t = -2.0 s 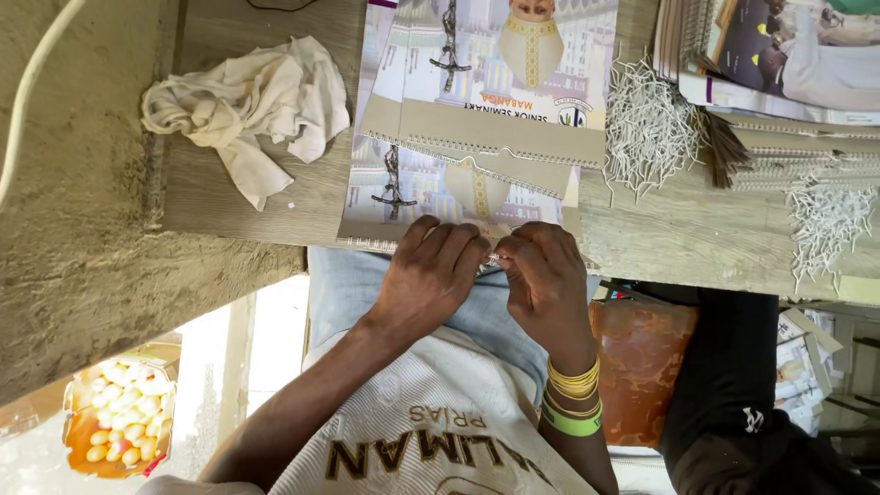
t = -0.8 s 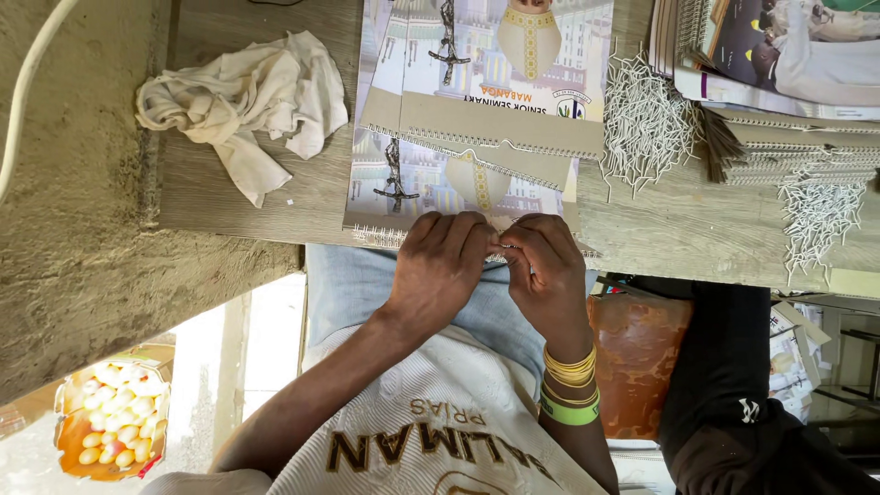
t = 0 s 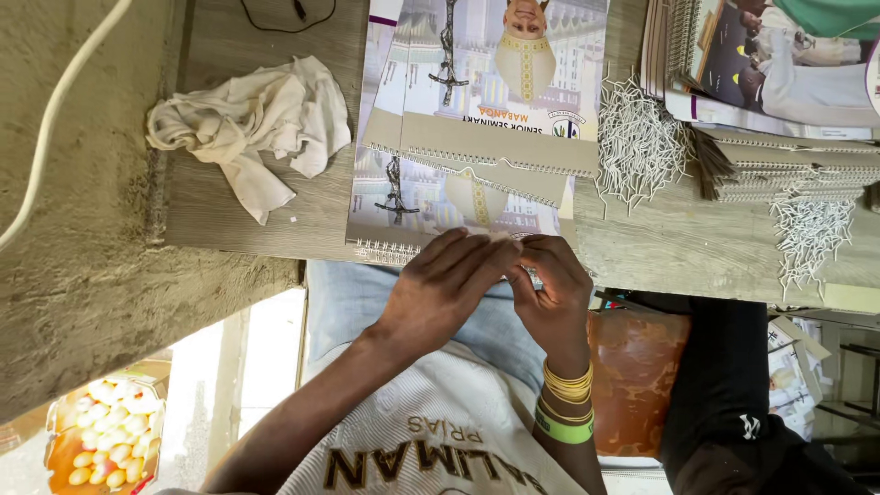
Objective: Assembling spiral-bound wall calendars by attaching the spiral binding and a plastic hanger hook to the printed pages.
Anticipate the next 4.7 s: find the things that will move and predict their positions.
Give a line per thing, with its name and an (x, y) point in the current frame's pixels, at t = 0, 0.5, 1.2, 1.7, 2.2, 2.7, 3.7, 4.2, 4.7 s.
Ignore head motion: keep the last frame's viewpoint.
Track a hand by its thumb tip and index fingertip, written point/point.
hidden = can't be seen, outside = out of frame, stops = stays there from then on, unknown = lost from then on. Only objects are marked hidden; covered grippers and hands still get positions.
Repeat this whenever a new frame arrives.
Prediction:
spiral-bound calendar: (461, 209) (470, 224) (473, 190) (500, 185) (480, 170) stops
spiral-bound calendar: hidden hidden hidden (508, 240) (493, 221) (489, 221) (468, 239) (463, 236) (462, 231)
white hanger hook: (491, 265) (480, 276) (471, 227) (477, 199) stops
white hanger hook: hidden hidden hidden hidden hidden (600, 201) (504, 276) (474, 285) (467, 280)
left hand: (506, 262)/(518, 241) (450, 265)/(454, 265) (426, 220)/(439, 227) (445, 202)/(449, 211) (454, 241)/(463, 227) (449, 232)/(450, 226) (443, 277)/(445, 284) (436, 272)/(444, 278) (421, 262)/(427, 268)
right hand: (506, 256)/(506, 259) (498, 274)/(502, 276) (497, 232)/(492, 239) (619, 240)/(623, 230) (613, 215)/(615, 215) (612, 216)/(616, 216) (531, 272)/(527, 273) (498, 286)/(497, 291) (498, 279)/(495, 286)

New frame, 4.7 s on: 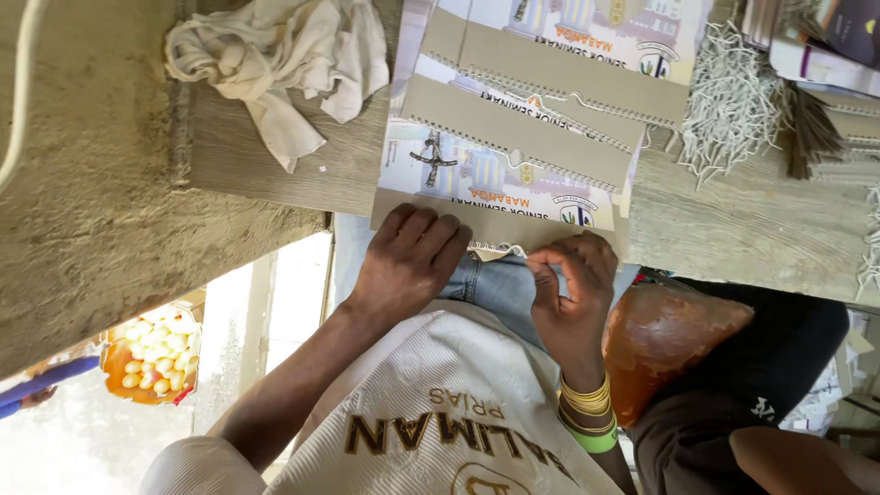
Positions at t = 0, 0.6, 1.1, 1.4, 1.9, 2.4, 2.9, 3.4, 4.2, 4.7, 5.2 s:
spiral-bound calendar: (502, 193) (499, 192) (512, 195) (509, 192) (508, 191) (527, 191) (535, 176) (536, 162) (540, 149) (531, 148) (542, 145)
white hanger hook: (503, 249) (495, 244) (515, 248) (528, 250) (530, 244) (523, 242) (547, 182) stops
left hand: (455, 227)/(460, 234) (457, 225)/(460, 235) (512, 240)/(512, 245) (513, 237)/(512, 251) (509, 228)/(514, 238) (505, 234)/(527, 242) (505, 180)/(512, 182) (511, 160)/(527, 168) (527, 141)/(533, 151) (533, 186)/(536, 171) (528, 180)/(531, 178)
right hand: (538, 251)/(534, 259) (516, 249)/(514, 257) (539, 239)/(541, 243) (537, 241)/(534, 249) (540, 234)/(536, 242) (559, 236)/(567, 235) (687, 173)/(692, 180) (704, 186)/(704, 190) unknown

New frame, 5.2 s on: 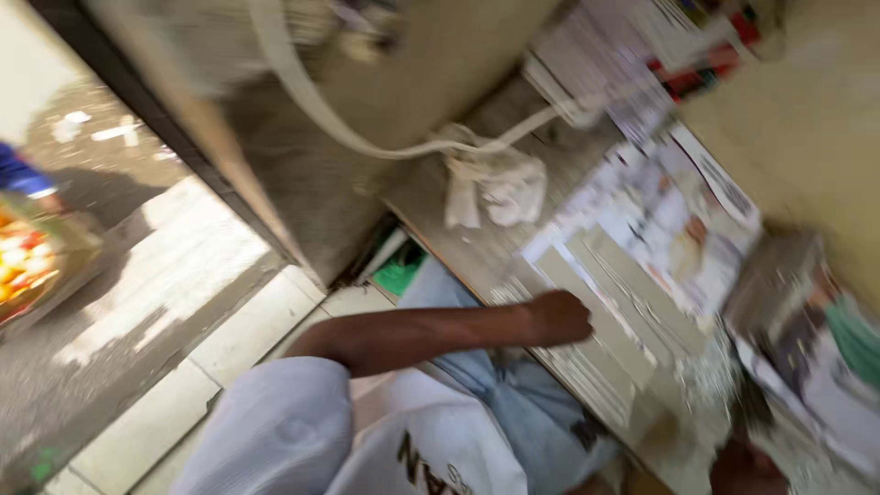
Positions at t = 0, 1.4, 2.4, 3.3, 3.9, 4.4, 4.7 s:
spiral-bound calendar: (594, 319) (653, 309) stops
spiral-bound calendar: hidden (586, 347) (592, 343) (605, 335) stops
white hanger hook: hidden (686, 385) (606, 359) (607, 341) (624, 362) (631, 357) (631, 359)
left hand: (570, 338)/(571, 338) (566, 337)/(568, 347) (577, 332)/(575, 340) (591, 310)/(585, 319) (620, 338)/(613, 347) (621, 332)/(619, 342) (629, 328)/(626, 340)
right hand: (727, 458)/(719, 453) (712, 398)/(701, 399) (622, 371)/(622, 370) (617, 348)/(627, 343) (634, 357)/(630, 359) (630, 354)/(632, 355) (627, 355)/(631, 355)

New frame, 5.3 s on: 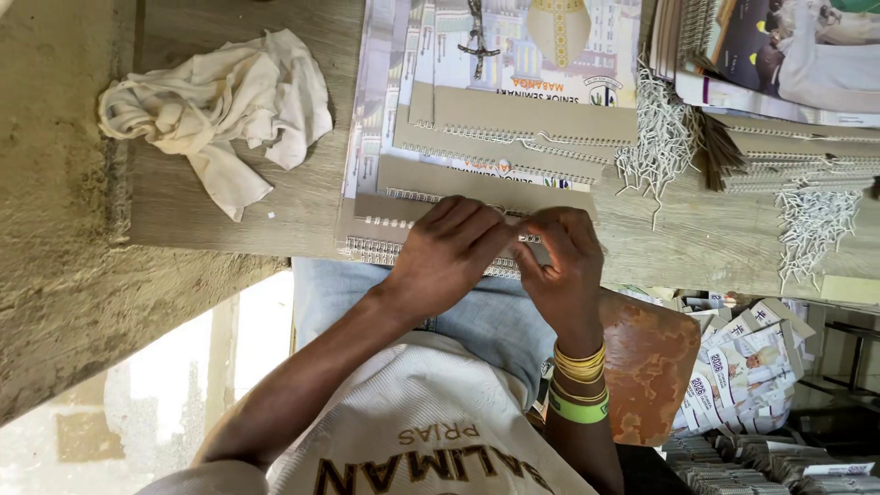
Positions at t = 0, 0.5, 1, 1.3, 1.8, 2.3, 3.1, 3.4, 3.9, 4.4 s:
spiral-bound calendar: (487, 184) (494, 198) (483, 177) (494, 150) stops
spiral-bound calendar: (478, 216) (471, 240) (467, 225) (471, 209) (491, 187) (478, 210) (485, 173) stops
spiral-bound calendar: hidden hidden hidden hidden (489, 231) (489, 231) (489, 231) (474, 227) (471, 220) (463, 220)
white hanger hook: (523, 237) (491, 258) (489, 245) (496, 223) (494, 210) (492, 196) stops
white hanger hook: hidden hidden hidden hidden hidden hidden (640, 236) (536, 247) (501, 238) (476, 238)
left hand: (505, 226)/(499, 238) (433, 197)/(446, 174) (419, 176)/(423, 194) (445, 217)/(450, 225) (459, 208)/(459, 218) (435, 232)/(459, 234) (460, 223)/(468, 195) (445, 258)/(447, 234) (440, 222)/(441, 234) (443, 225)/(438, 235)
right hand: (511, 232)/(520, 230) (518, 251)/(510, 252) (514, 247)/(510, 248) (544, 227)/(540, 219) (657, 222)/(659, 223) (665, 228)/(666, 228) (645, 246)/(663, 234) (564, 244)/(562, 245) (532, 239)/(529, 242) (498, 241)/(496, 244)

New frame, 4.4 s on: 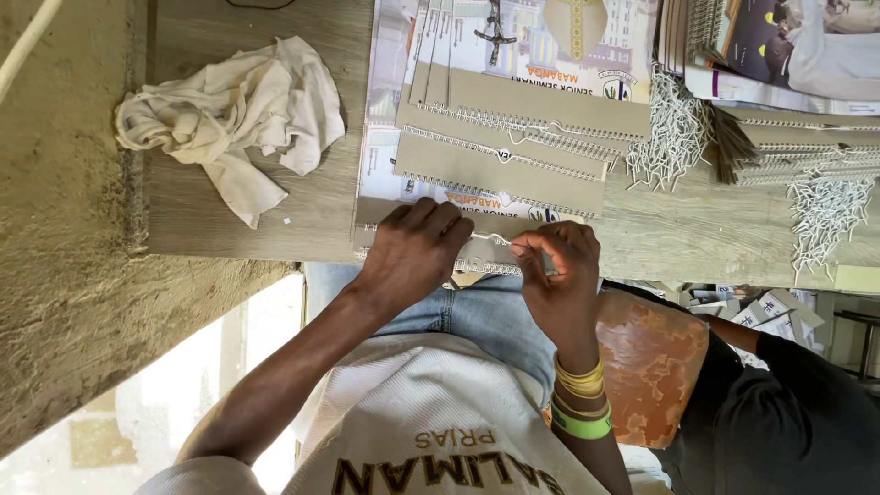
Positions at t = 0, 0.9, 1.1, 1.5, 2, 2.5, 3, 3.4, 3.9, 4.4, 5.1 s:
spiral-bound calendar: (478, 220) (484, 213) (486, 217) (480, 210) (478, 204) (481, 207) (489, 211) (487, 217) (497, 196) (494, 198) (490, 200)
white hanger hook: (492, 238) (503, 239) (494, 238) (492, 228) (494, 216) (499, 226) (504, 225) (490, 231) hidden hidden (491, 223)
left hand: (459, 225)/(454, 236) (484, 232)/(486, 241) (480, 220)/(468, 243) (471, 213)/(465, 237) (456, 210)/(462, 236) (471, 203)/(474, 221) (476, 231)/(477, 203) (454, 232)/(455, 237) (452, 191)/(454, 204) (483, 243)/(460, 239) (459, 221)/(461, 241)
right hand: (514, 241)/(512, 243) (508, 234)/(508, 231) (509, 233)/(506, 237) (498, 223)/(496, 228) (504, 218)/(493, 215) (494, 220)/(498, 225) (516, 220)/(520, 220) (530, 231)/(533, 234) (668, 183)/(672, 185) (688, 196)/(701, 196) (655, 224)/(658, 223)

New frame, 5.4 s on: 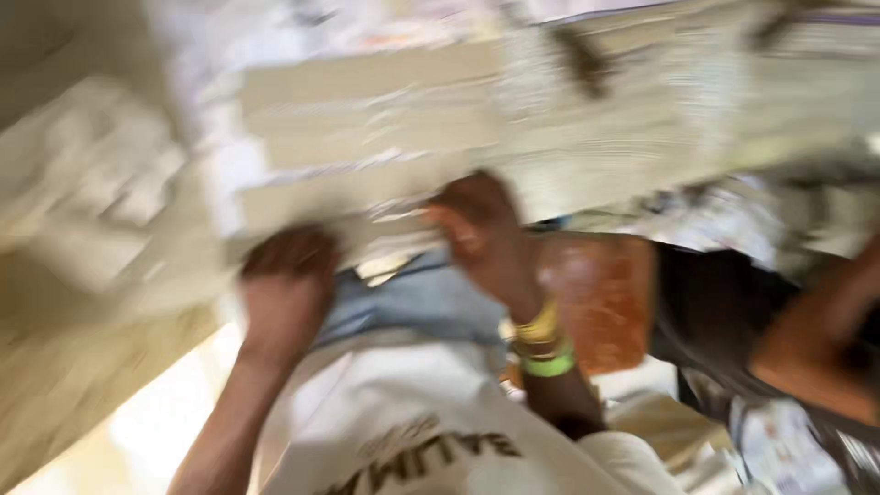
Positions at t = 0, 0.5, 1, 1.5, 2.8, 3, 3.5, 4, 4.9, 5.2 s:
spiral-bound calendar: (366, 232) (356, 232) (337, 236) (350, 228) (362, 206) (365, 205) (366, 214) (359, 219) (386, 207) (369, 199)
white hanger hook: (399, 213) (351, 246) (313, 251) (340, 248) (356, 209) (362, 208) (356, 216) (358, 228) (390, 218) (390, 218)
left hand: (327, 251)/(317, 254) (333, 245)/(323, 252) (278, 244)/(288, 259) (334, 242)/(344, 257) (359, 196)/(355, 202) (359, 200)/(359, 213) (359, 204)/(362, 215) (379, 254)/(365, 210) (325, 217)/(336, 222) (306, 206)/(319, 207)
right hand: (428, 222)/(424, 226) (385, 239)/(387, 242) (353, 241)/(353, 245) (359, 238)/(366, 235) (379, 203)/(375, 206) (378, 211)/(381, 205) (379, 208)/(376, 215) (388, 225)/(397, 226) (532, 137)/(551, 120) (545, 128)/(550, 131)

